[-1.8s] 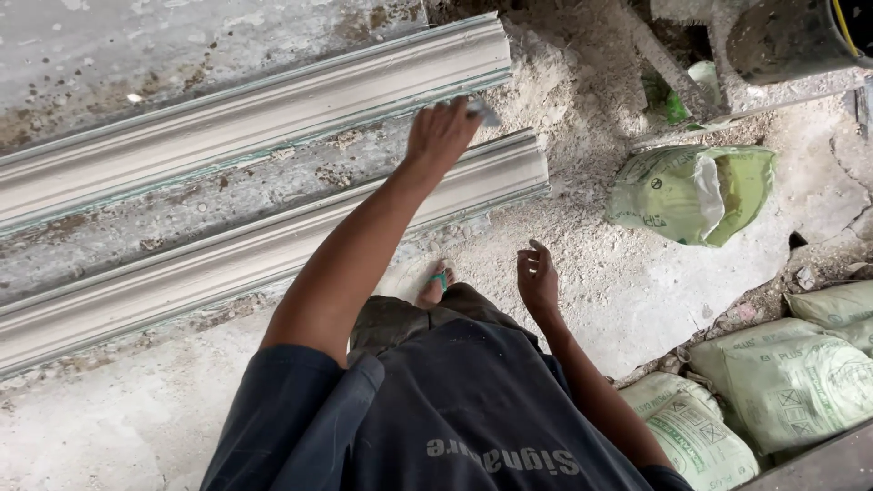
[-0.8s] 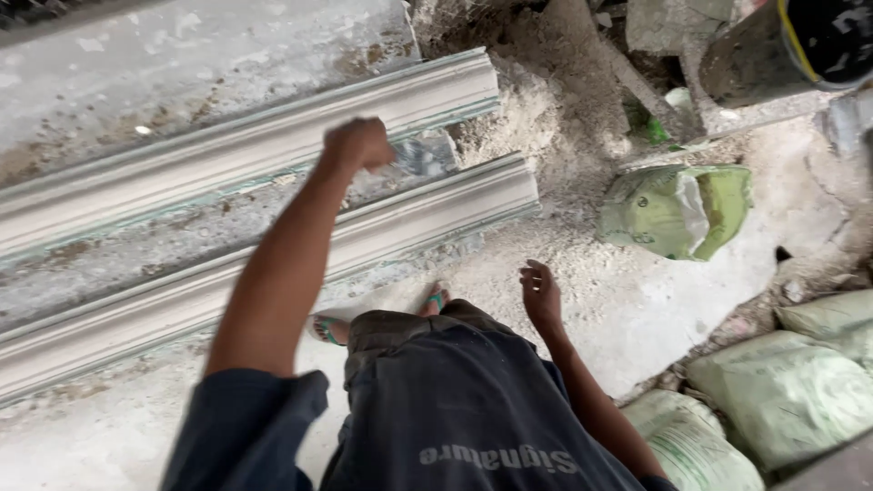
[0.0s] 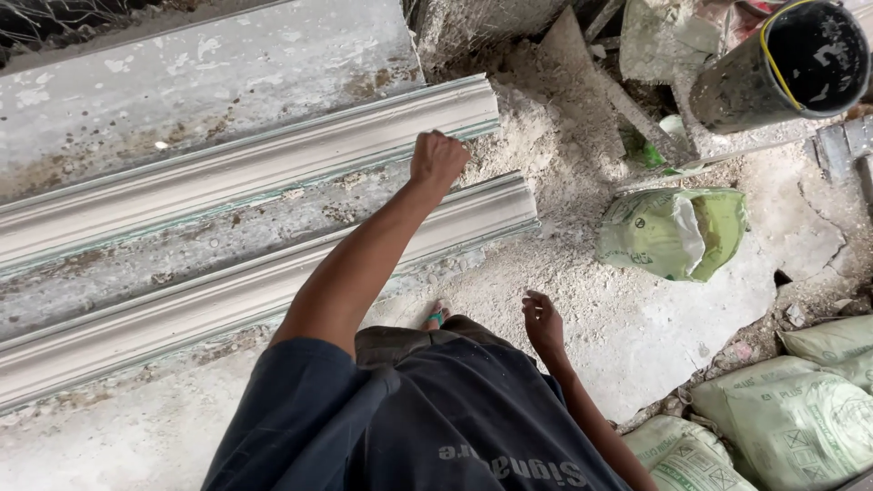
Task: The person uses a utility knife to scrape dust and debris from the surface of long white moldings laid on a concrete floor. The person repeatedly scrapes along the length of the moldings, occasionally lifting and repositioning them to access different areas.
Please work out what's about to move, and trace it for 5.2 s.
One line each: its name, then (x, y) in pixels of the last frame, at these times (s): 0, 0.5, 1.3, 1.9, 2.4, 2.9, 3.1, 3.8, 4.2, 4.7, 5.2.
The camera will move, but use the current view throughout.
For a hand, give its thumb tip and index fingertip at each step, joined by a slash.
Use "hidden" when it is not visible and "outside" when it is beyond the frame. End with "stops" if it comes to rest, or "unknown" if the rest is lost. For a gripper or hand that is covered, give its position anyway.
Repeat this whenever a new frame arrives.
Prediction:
metal scraper with purple and yellow handle: (384, 256) (374, 321) outside outside outside outside outside outside outside outside outside
left hand: (441, 164)/(440, 173) (386, 326)/(374, 306) outside outside outside outside outside outside outside outside outside
right hand: (527, 301)/(528, 292) (470, 299)/(470, 299) (327, 382)/(349, 382) outside/(92, 477) outside outside outside outside outside outside outside

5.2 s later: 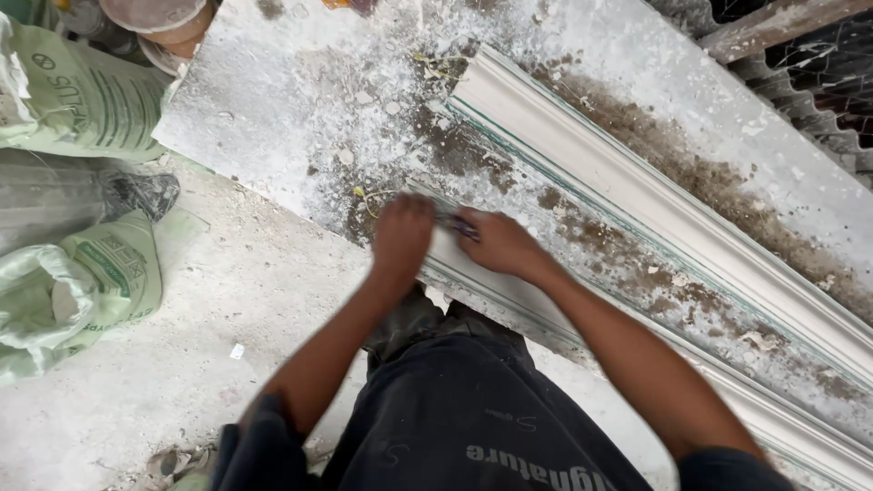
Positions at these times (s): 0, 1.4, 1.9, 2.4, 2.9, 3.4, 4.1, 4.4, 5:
metal scraper with purple and yellow handle: (450, 220) (488, 224) (507, 236) (425, 196) (462, 122) (466, 128) (476, 193) (587, 235) (600, 248)
left hand: (421, 222)/(420, 205) (438, 248)/(434, 217) (437, 244)/(434, 215) (438, 237)/(446, 221) (441, 131)/(426, 117) (446, 131)/(456, 115) (440, 183)/(473, 181) (562, 234)/(571, 226) (574, 250)/(575, 245)
right hand: (460, 242)/(453, 222) (498, 243)/(489, 236) (515, 253)/(507, 244) (450, 256)/(444, 224) (586, 283)/(629, 279) (592, 255)/(640, 276) (597, 267)/(644, 282) stops

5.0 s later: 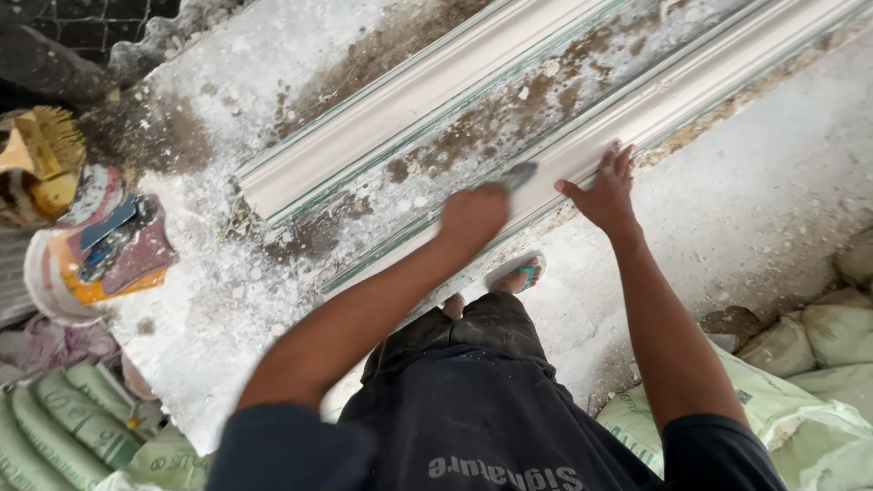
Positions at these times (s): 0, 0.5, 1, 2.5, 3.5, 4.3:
metal scraper with purple and yellow handle: (513, 181) (366, 253) (506, 166) (512, 147) (463, 195) (532, 159)
left hand: (492, 207)/(491, 202) (351, 271)/(356, 247) (491, 177)/(496, 170) (501, 161)/(507, 142) (427, 220)/(445, 195) (496, 190)/(510, 166)
right hand: (555, 184)/(622, 143) (556, 184)/(621, 145) (556, 183)/(618, 143) (613, 140)/(686, 90) (618, 139)/(692, 87) (618, 141)/(689, 94)

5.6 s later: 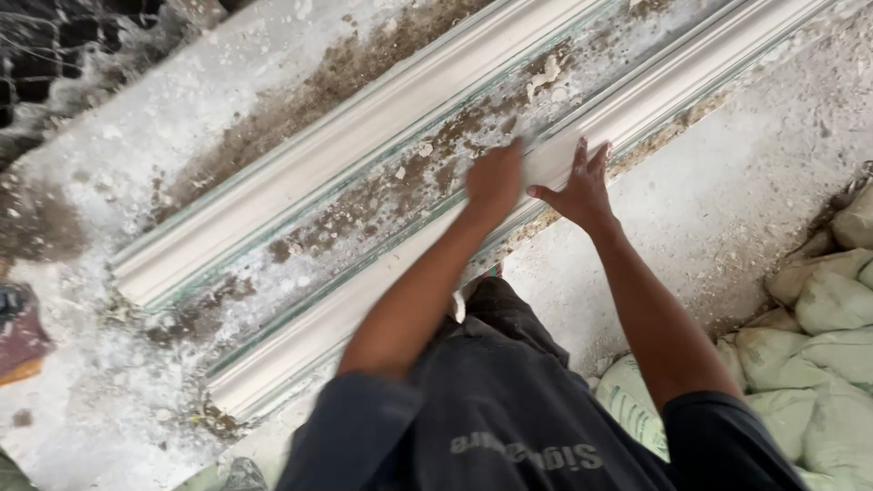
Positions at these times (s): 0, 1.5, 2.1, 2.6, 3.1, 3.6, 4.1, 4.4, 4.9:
metal scraper with purple and yellow handle: (525, 146) (446, 194) (629, 93) (618, 86) (694, 48) (853, 2) (667, 84) (792, 3) outside
left hand: (516, 162)/(518, 151) (415, 224)/(437, 195) (607, 121)/(603, 110) (611, 106)/(600, 74) (686, 59)/(683, 50) (842, 31)/(825, 36) (659, 102)/(644, 93) (778, 30)/(770, 25) outside
right hand: (528, 194)/(589, 140) (665, 100)/(732, 45) (656, 115)/(721, 59) (653, 117)/(719, 62) (818, 48)/(851, 15) (778, 73)/outside (798, 57)/(856, 8) (785, 67)/(846, 14) outside

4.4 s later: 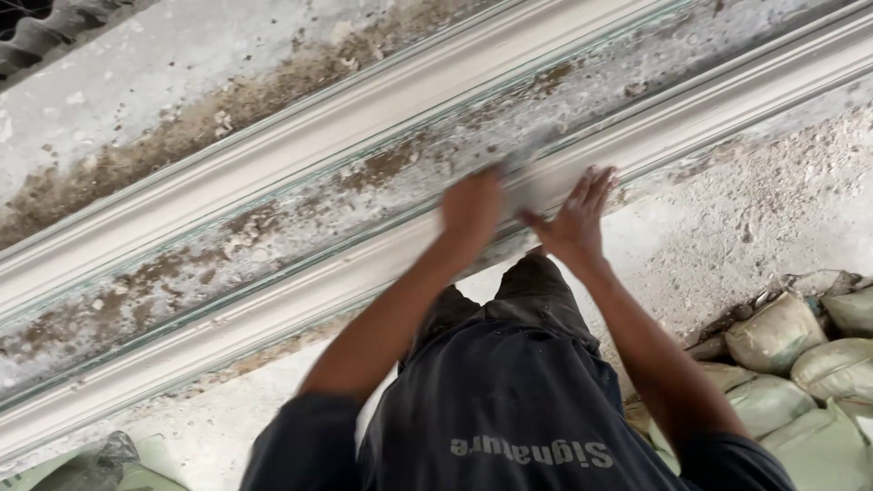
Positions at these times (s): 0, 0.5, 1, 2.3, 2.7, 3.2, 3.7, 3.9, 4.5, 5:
metal scraper with purple and yellow handle: (516, 158) (512, 138) (515, 151) (583, 79) (379, 183) (552, 113) (563, 109) (695, 57) (417, 144) (492, 123)
left hand: (496, 187)/(499, 176) (498, 156)/(489, 150) (505, 160)/(490, 169) (564, 97)/(565, 81) (355, 212)/(372, 184) (530, 137)/(530, 122) (531, 138)/(543, 110) (673, 84)/(662, 88) (410, 159)/(405, 144) (480, 134)/(476, 135)
right hand: (522, 220)/(594, 170) (690, 151)/(727, 110) (668, 150)/(753, 102) (604, 140)/(642, 90) (603, 124)/(683, 63) (595, 141)/(675, 81) (597, 138)/(673, 76) (612, 146)/(636, 84) (687, 89)/(762, 36) (505, 166)/(541, 115)

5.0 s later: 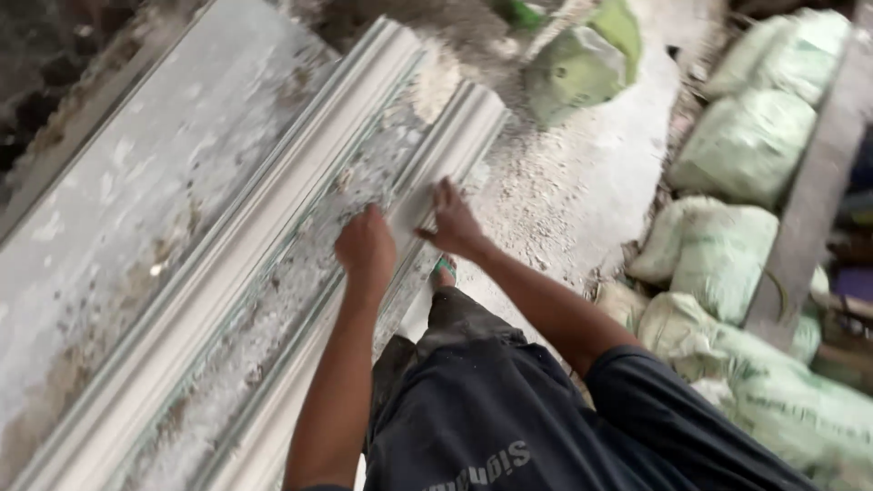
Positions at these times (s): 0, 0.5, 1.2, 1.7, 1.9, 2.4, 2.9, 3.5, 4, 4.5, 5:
metal scraper with purple and yellow handle: (385, 205) (335, 314) (402, 229) (394, 241) (383, 256) (378, 260) (377, 248) (380, 266) (401, 257) (461, 193) (420, 268)
left hand: (375, 218)/(373, 218) (332, 336)/(327, 307) (400, 252)/(405, 240) (384, 269)/(385, 244) (371, 280)/(378, 257) (365, 290)/(368, 262) (366, 250)/(365, 249) (374, 283)/(373, 261) (393, 271)/(392, 251) (449, 205)/(455, 191) (395, 297)/(401, 272)
right hand: (412, 236)/(437, 181) (412, 260)/(442, 204) (421, 270)/(458, 217) (420, 270)/(456, 219) (413, 278)/(446, 225) (405, 295)/(434, 237) (402, 295)/(432, 236) (408, 315)/(428, 271) (471, 230)/(512, 182) (466, 243)/(504, 191) (470, 235)/(509, 187)

